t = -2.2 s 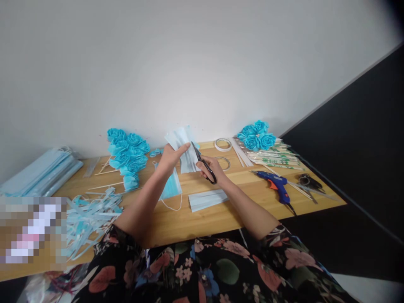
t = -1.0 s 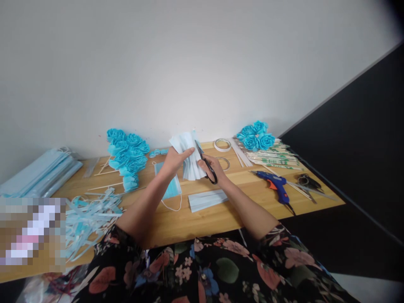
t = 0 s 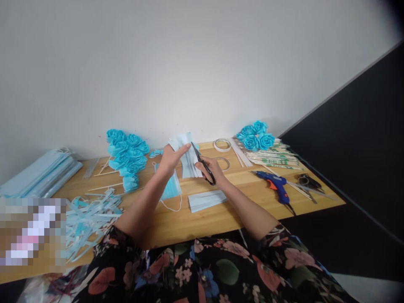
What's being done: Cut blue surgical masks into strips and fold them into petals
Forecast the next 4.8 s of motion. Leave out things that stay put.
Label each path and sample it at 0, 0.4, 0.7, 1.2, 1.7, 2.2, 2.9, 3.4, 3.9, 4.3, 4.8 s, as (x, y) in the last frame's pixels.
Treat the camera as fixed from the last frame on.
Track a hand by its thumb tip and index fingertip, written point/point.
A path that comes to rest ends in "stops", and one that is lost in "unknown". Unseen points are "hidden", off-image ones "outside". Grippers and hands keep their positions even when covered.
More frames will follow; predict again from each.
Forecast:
pale blue surgical mask: (187, 154) (188, 157) (188, 159) (188, 158) (187, 159) (189, 162) stops

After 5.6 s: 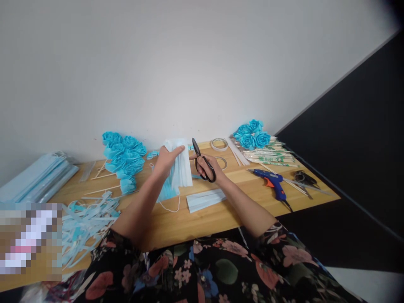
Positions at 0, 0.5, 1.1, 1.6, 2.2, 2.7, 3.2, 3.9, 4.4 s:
black scissors: (201, 161) (205, 159) (245, 140) (231, 143) (222, 142) (210, 147) (233, 132) (215, 124) (218, 126)
pale blue surgical mask: (180, 162) (182, 161) (227, 138) (215, 145) (205, 145) (188, 155) (187, 157) (184, 142) (183, 134)
left hand: (186, 145)/(181, 146) (186, 143)/(182, 143) (193, 178)/(194, 161) (159, 156)/(161, 158) (91, 197)/(91, 180) (181, 151)/(191, 149) (191, 151)/(185, 154) (178, 137)/(174, 139) (193, 146)/(194, 142)
right hand: (196, 156)/(190, 160) (192, 165)/(191, 153) (234, 136)/(232, 128) (219, 143)/(218, 134) (210, 143)/(206, 131) (191, 152)/(189, 137) (216, 136)/(216, 121) (202, 131)/(200, 120) (206, 126)/(206, 116)

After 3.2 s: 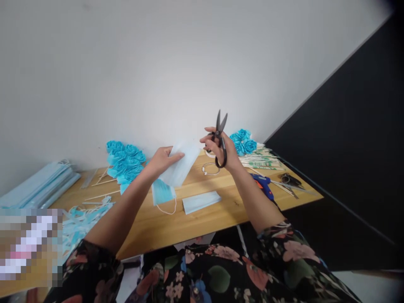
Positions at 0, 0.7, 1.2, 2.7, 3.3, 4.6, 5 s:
black scissors: (219, 139) (205, 133) (209, 135) (196, 170) (192, 156) (197, 158) (196, 158)
pale blue surgical mask: (182, 161) (180, 148) (179, 142) (154, 140) (162, 139) (166, 142) (166, 142)
left hand: (185, 155)/(180, 159) (175, 144)/(171, 146) (187, 151)/(189, 149) (162, 136)/(159, 137) (173, 138)/(174, 146) (180, 144)/(178, 156) (179, 143)/(178, 156)
right hand: (206, 142)/(205, 131) (195, 139)/(193, 130) (198, 135)/(198, 127) (189, 168)/(184, 163) (184, 153)/(180, 150) (191, 154)/(185, 154) (190, 154)/(184, 153)

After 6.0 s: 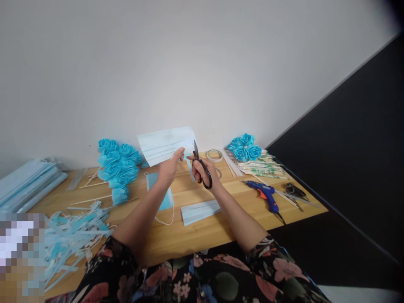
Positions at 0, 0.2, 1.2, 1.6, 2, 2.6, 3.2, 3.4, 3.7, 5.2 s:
pale blue surgical mask: (167, 145) (167, 145) (162, 147) (166, 147) (167, 148) (167, 148) (167, 147) (167, 149) hidden (164, 160)
left hand: (182, 148)/(178, 161) (182, 148)/(178, 161) (180, 146)/(180, 147) (184, 148)/(183, 148) (186, 150)/(185, 149) (186, 150)/(183, 148) (180, 147)/(178, 144) (181, 148)/(179, 144) unknown
right hand: (193, 160)/(186, 159) (193, 160)/(186, 158) (189, 163)/(183, 161) (193, 163)/(185, 160) (192, 162)/(186, 161) (192, 162)/(185, 161) (192, 163)/(186, 162) (193, 162)/(186, 163) (188, 165)/(189, 171) (187, 165)/(191, 174)

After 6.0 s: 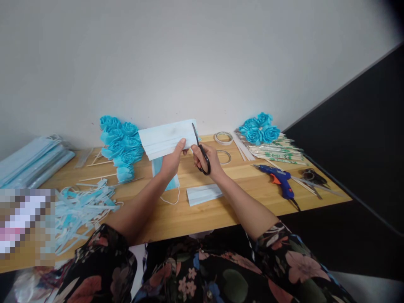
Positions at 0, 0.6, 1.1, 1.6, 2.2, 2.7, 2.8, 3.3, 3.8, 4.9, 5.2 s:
pale blue surgical mask: (167, 138) (171, 139) (170, 139) (172, 141) (173, 140) (173, 139) (173, 139) (163, 130) (156, 118) (173, 119) (173, 119)
left hand: (184, 137)/(183, 151) (187, 141)/(185, 152) (186, 142)/(183, 150) (189, 145)/(184, 151) (188, 143)/(185, 150) (188, 142)/(186, 149) (187, 141)/(185, 147) (175, 130)/(171, 126) (175, 126)/(169, 121) (190, 130)/(184, 129) (191, 131)/(185, 130)
right hand: (192, 144)/(195, 156) (195, 142)/(195, 152) (194, 143)/(195, 153) (194, 142)/(197, 153) (196, 141)/(199, 154) (195, 142)/(197, 154) (195, 142)/(197, 154) (186, 148)/(185, 149) (187, 152)/(183, 149) (191, 152)/(191, 151) (192, 151)/(191, 151)

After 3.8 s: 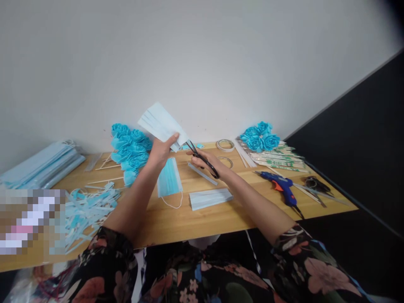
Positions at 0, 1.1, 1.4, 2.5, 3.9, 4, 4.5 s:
pale blue surgical mask: (163, 126) (178, 127) stops
left hand: (180, 133)/(175, 129) (193, 137)/(188, 136) (194, 138)/(188, 137) (193, 137)/(189, 135) (191, 136)/(187, 135) (191, 136)/(187, 135) (193, 139)/(189, 135)

